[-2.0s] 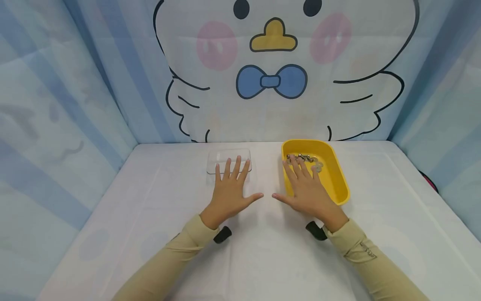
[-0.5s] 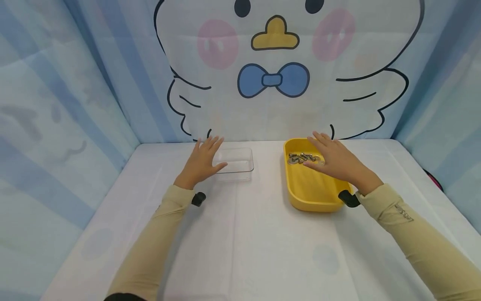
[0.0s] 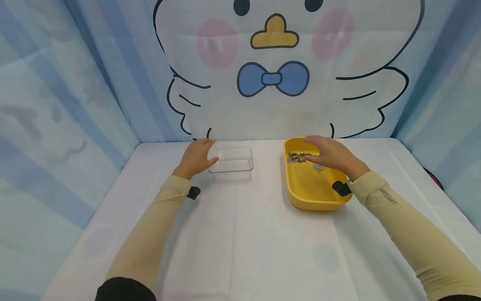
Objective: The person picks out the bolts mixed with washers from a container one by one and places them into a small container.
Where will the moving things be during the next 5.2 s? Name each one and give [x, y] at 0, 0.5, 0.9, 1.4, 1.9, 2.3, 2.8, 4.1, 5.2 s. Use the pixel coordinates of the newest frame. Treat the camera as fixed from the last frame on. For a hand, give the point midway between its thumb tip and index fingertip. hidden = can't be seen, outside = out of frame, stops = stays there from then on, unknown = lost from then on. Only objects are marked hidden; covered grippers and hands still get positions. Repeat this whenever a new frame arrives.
left hand: [218, 149] [215, 154] [213, 155] [214, 159] [218, 162] [220, 161] [219, 161] [218, 162] [218, 165]
right hand: [304, 151] [307, 150] [310, 149] [312, 149] [312, 149] [309, 148] [311, 154] [310, 159] [308, 152]

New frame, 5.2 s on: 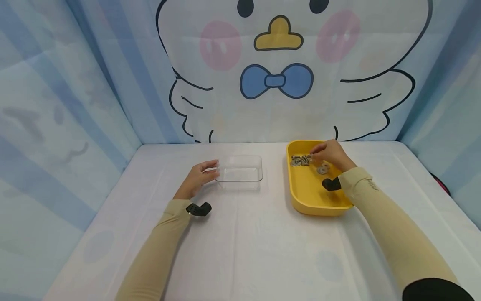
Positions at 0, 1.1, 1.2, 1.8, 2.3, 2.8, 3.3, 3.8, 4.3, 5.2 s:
silver metal bolt: [310, 156] [301, 145] [297, 144] [276, 146] [261, 153] [255, 158] [254, 162] [255, 177] stops
right hand: [312, 155] [303, 144] [299, 144] [280, 146] [265, 152] [259, 157] [257, 159] [258, 157] [268, 151] [299, 145]

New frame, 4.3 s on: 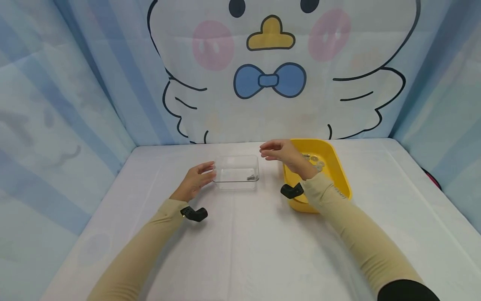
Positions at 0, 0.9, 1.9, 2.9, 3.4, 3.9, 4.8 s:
right hand: [262, 150] [293, 144] [299, 152] [298, 160] [300, 164] [298, 166] [297, 161]

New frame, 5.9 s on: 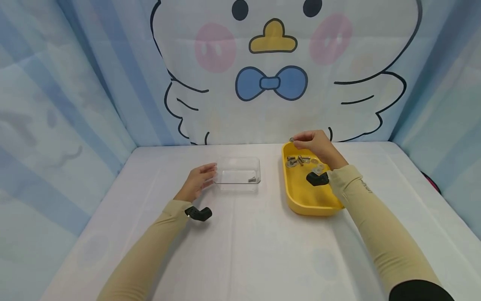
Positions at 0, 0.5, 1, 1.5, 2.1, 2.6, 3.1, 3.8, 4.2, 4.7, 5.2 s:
silver metal bolt: [292, 140] [284, 138] [271, 141] [255, 152] [249, 161] [243, 181] stops
right hand: [293, 141] [283, 140] [267, 144] [254, 152] [247, 157] [248, 149] [271, 143] [297, 152] [298, 154] [292, 158] [296, 158]

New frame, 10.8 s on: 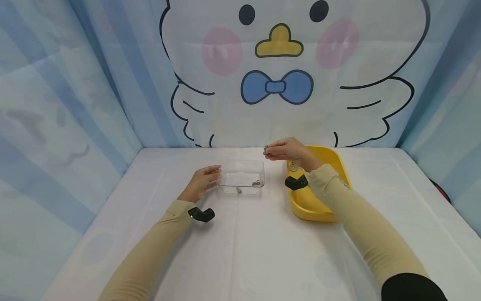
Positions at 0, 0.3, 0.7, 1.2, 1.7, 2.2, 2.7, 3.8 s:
silver metal bolt: [265, 150] [256, 151] [248, 153] [245, 161] [235, 188] stops
right hand: [267, 149] [258, 151] [250, 155] [246, 160] [247, 161] [250, 156] [257, 154] [287, 152]

